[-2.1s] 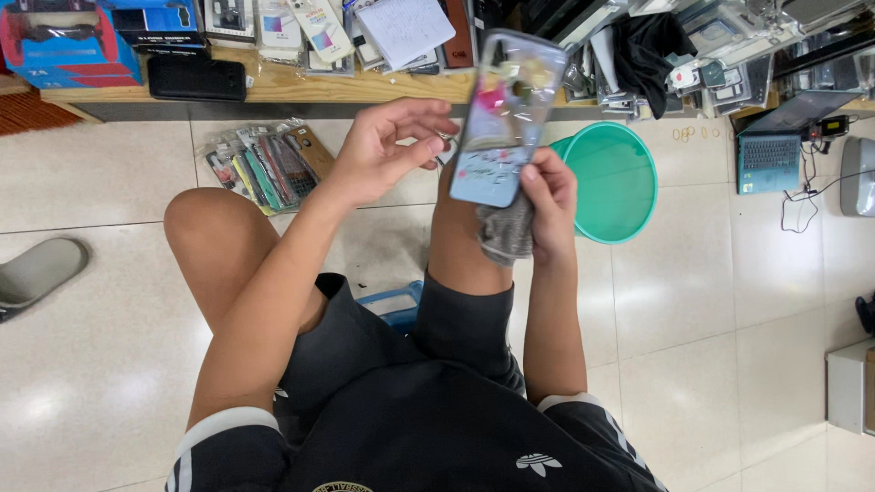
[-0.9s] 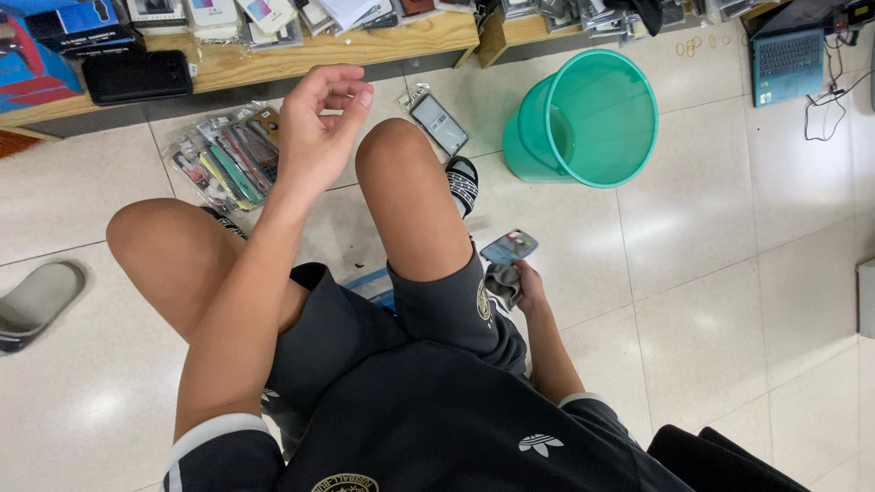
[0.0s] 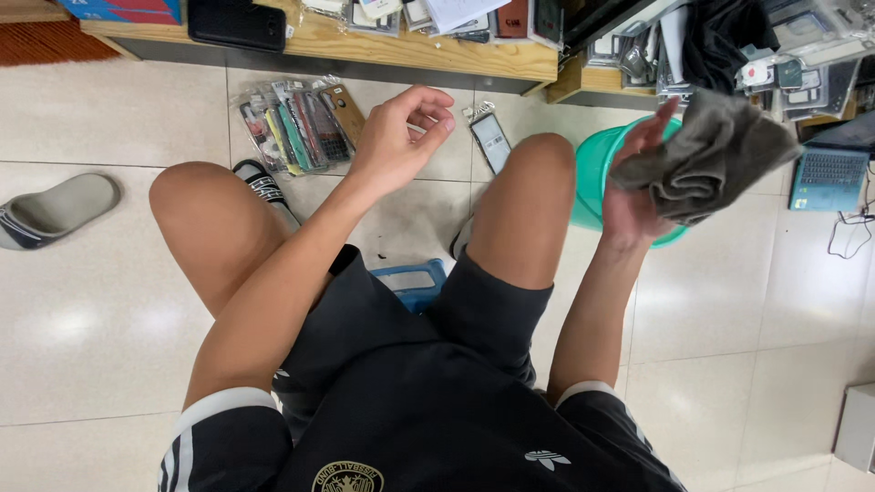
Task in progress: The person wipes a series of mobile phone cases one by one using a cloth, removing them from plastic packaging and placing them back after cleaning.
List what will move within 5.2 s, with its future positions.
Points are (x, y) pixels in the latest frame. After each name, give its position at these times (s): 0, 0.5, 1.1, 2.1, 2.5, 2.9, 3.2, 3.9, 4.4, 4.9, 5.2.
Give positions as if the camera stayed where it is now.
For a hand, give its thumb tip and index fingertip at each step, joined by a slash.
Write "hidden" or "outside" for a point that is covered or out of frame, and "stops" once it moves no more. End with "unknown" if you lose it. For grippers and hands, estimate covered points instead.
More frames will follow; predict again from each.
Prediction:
grey cleaning cloth: (708, 157) (526, 116) (482, 142) (481, 160) (438, 146) (449, 137) (454, 139) (446, 148) (452, 160) (464, 185) (482, 197)
tan phone case with black interior: (344, 113) (344, 113) (346, 117) (410, 124) (438, 115) (446, 108) (438, 98) (440, 105) (449, 117) (450, 143) (460, 161)
clear plastic packaging sleeve: (344, 111) (344, 111) (346, 115) (409, 120) (430, 107) (438, 101) (433, 95) (440, 101) (449, 113) (450, 143) (461, 166)
white rectangular insert sheet: hidden hidden hidden hidden hidden hidden hidden (439, 105) (448, 120) (448, 141) (456, 158)
left hand: (451, 124)/(453, 107) (429, 117)/(429, 99) (359, 151)/(362, 155) (407, 132)/(395, 147) (428, 112)/(410, 140) (446, 107)/(426, 136) (429, 88)/(420, 114) (412, 79)/(414, 107) (424, 87)/(423, 110) (439, 109)/(449, 59) (439, 115)/(437, 112)
right hand: (677, 159)/(654, 143) (578, 110)/(524, 74) (481, 141)/(480, 121) (485, 133)/(477, 103) (449, 140)/(438, 111) (459, 122)/(453, 103) (445, 138)/(455, 110) (459, 116)/(466, 102) (468, 126)/(472, 115) (474, 136)/(493, 151) (477, 144)/(498, 157)

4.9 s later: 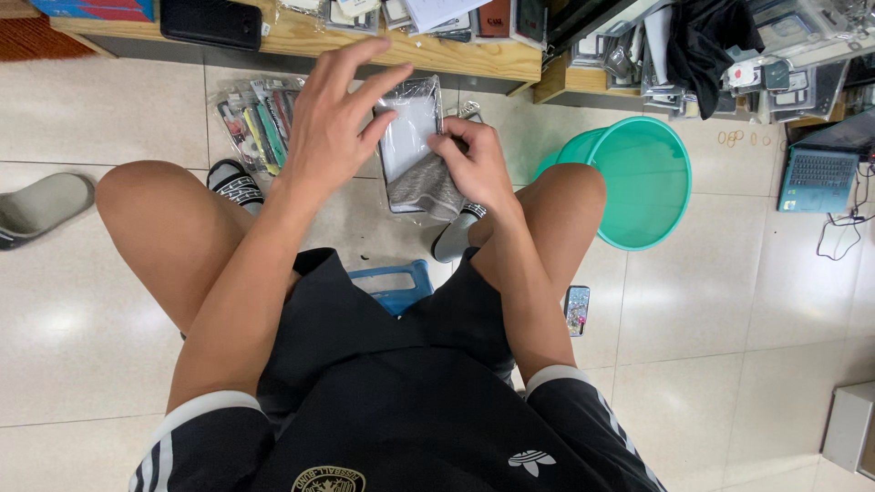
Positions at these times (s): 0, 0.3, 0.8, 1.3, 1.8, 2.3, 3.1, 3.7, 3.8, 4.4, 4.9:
grey cleaning cloth: (428, 187) (447, 200) (457, 210) (456, 217) (444, 217) (433, 178) (445, 183) (465, 177) (467, 180) (452, 192) (450, 172)
tan phone case with black interior: (412, 145) (421, 163) (428, 183) (428, 190) (412, 172) (420, 117) (389, 164) (419, 129) (416, 126) (396, 140) (413, 133)
clear plastic packaging sleeve: (412, 145) (423, 169) (430, 188) (431, 194) (408, 168) (423, 113) (389, 162) (387, 128) (386, 121) (376, 140) (381, 136)
white rectangular insert sheet: (410, 142) (417, 160) (421, 177) (420, 185) (408, 169) (419, 117) (392, 164) (412, 130) (409, 125) (401, 143) (412, 142)
left hand: (397, 110)/(400, 59) (398, 116)/(394, 113) (390, 129)/(386, 138) (391, 139)/(384, 148) (370, 92)/(376, 94) (423, 152)/(408, 84) (392, 173)/(366, 168) (369, 151)/(364, 93) (379, 153)/(366, 67) (403, 173)/(443, 128) (404, 172)/(431, 128)
right hand: (437, 137)/(456, 153) (441, 146)/(462, 159) (442, 158)/(442, 164) (437, 172)/(466, 173) (429, 165)/(460, 176) (440, 129)/(445, 139) (446, 157)/(441, 150) (480, 131)/(498, 156) (478, 131)/(498, 156) (440, 145)/(466, 163) (460, 130)/(465, 140)

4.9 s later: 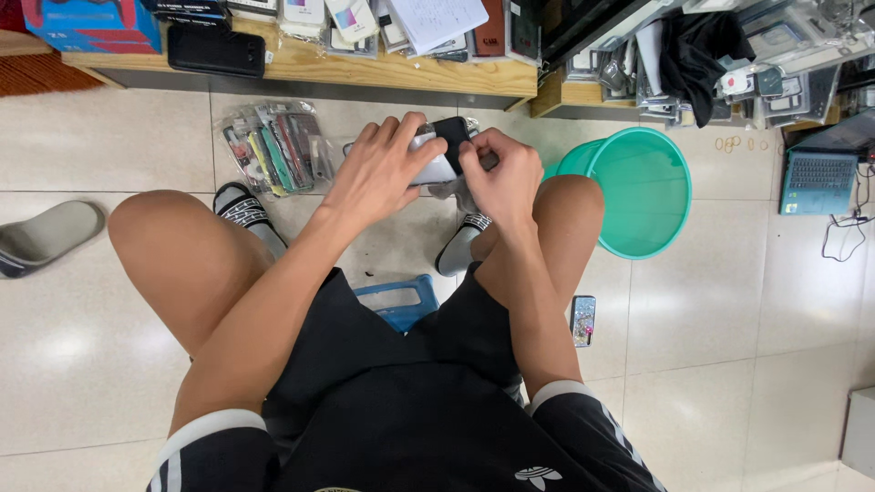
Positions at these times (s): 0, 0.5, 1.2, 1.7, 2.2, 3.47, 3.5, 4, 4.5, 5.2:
grey cleaning cloth: (454, 187) (440, 201) (463, 188) (483, 201) (478, 209) (476, 179) (485, 175) (511, 163) (512, 190) (484, 184)
tan phone case with black interior: (417, 150) (403, 156) (436, 145) (449, 144) (429, 161) (458, 117) (476, 114) (532, 114) (544, 141) (494, 139)
clear plastic packaging sleeve: (386, 154) (384, 157) (409, 150) (405, 144) (387, 159) (338, 133) (352, 126) (365, 130) (336, 118) (298, 126)
white rectangular insert sheet: (416, 160) (406, 163) (435, 146) (445, 145) (422, 165) (455, 123) (473, 113) (524, 80) (503, 149) (468, 113)
left hand: (408, 189)/(435, 145) (407, 188)/(431, 148) (424, 179)/(461, 128) (401, 177)/(436, 119) (383, 200)/(413, 135) (396, 161)/(394, 81) (386, 162)/(389, 78) (393, 152)/(398, 83) (364, 122)/(378, 74) (372, 127)/(388, 84)
right hand: (462, 146)/(467, 156) (436, 163)/(455, 172) (490, 130)/(491, 158) (507, 145)/(514, 117) (457, 170)/(460, 138) (501, 136)/(495, 151) (511, 131)/(505, 146) (560, 124)/(548, 150) (549, 151)/(550, 171) (514, 141)/(512, 166)

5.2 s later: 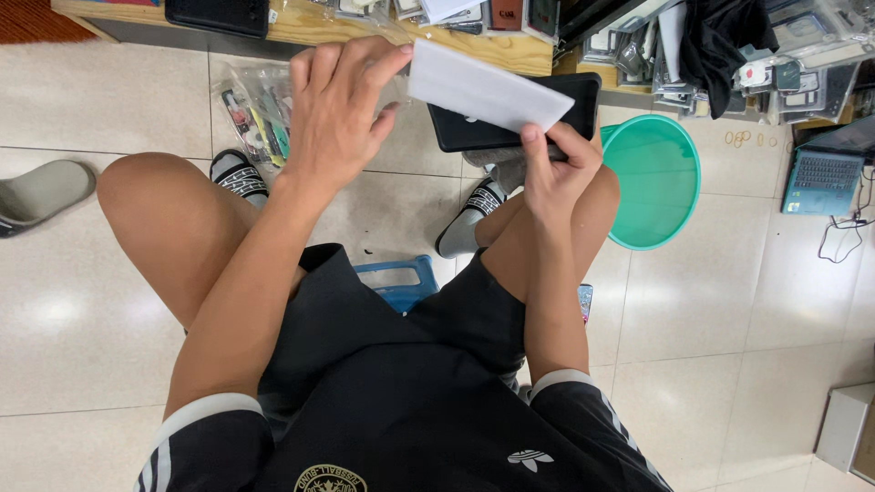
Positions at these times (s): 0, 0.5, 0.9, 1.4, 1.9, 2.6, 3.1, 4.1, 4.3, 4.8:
grey cleaning cloth: (500, 165) (499, 180) (494, 195) (479, 194) (478, 194) (523, 165) (520, 158) (507, 142) (476, 164) (531, 99)
tan phone case with black interior: (514, 118) (494, 134) (481, 150) (460, 150) (463, 151) (546, 105) (535, 98) (527, 68) (490, 42) (295, 60)
clear plastic packaging sleeve: (308, 93) (309, 82) (332, 88) (340, 102) (341, 93) (363, 104) (353, 99) outside outside outside
white rectangular insert sheet: (488, 89) (464, 113) (456, 135) (446, 137) (438, 132) (384, 108) (351, 96) outside outside outside
left hand: (385, 98)/(407, 52) (392, 112)/(419, 61) (408, 138)/(439, 86) (413, 122)/(467, 111) (408, 128)/(463, 104) (409, 126)/(391, 76) (346, 44)/(326, 64) outside (435, 78)/(446, 23) (173, 12)/outside
right hand: (536, 121)/(530, 148) (503, 134)/(510, 152) (495, 150)/(498, 169) (463, 149)/(471, 165) (469, 151)/(469, 157) (564, 108)/(558, 107) (562, 105)/(551, 105) (543, 99)/(545, 79) (527, 106)/(529, 62) (605, 115)/(590, 66)

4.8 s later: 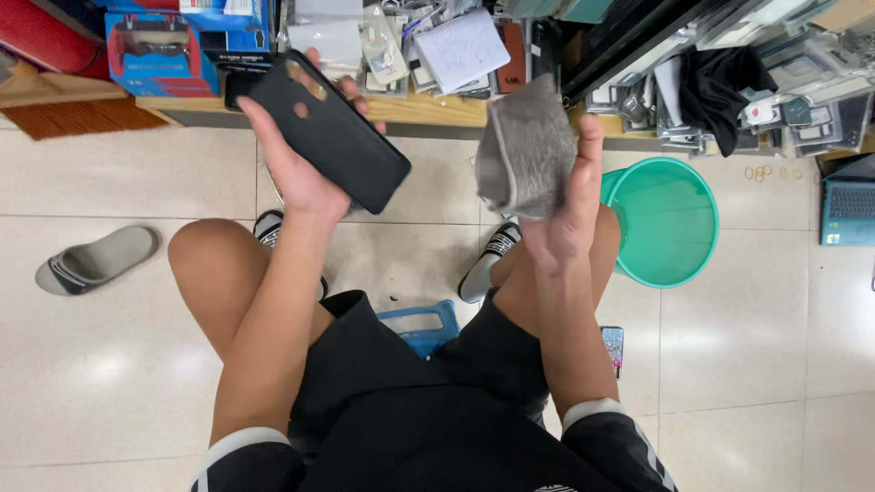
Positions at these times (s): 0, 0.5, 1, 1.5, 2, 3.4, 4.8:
grey cleaning cloth: (525, 150) (367, 176) (376, 186) (369, 197) (373, 204) (475, 153) (433, 113)
tan phone case with black interior: (328, 131) (352, 118) (369, 129) (368, 137) (358, 135) (366, 143) (436, 183)
left hand: (238, 104)/(307, 44) (293, 97)/(330, 45) (306, 103)/(358, 67) (318, 97)/(367, 63) (304, 99)/(349, 60) (286, 97)/(345, 50) (417, 140)/(437, 140)
right hand: (591, 160)/(574, 120) (394, 179)/(381, 173) (401, 185)/(380, 183) (397, 192)/(369, 188) (392, 203)/(370, 203) (485, 157)/(488, 175) (432, 125)/(427, 101)

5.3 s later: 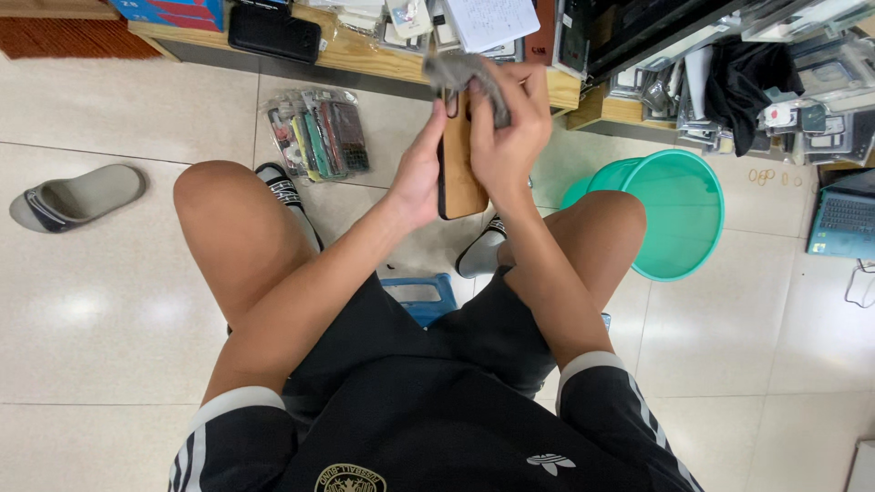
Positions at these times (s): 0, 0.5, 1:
grey cleaning cloth: (468, 79) (466, 79) (434, 153)
tan phone case with black interior: (462, 153) (461, 150) (353, 66)
left hand: (451, 108)/(482, 107) (438, 97)/(476, 107) (284, 21)/outside
right hand: (474, 96)/(461, 72) (481, 95)/(467, 81) (447, 160)/(435, 151)

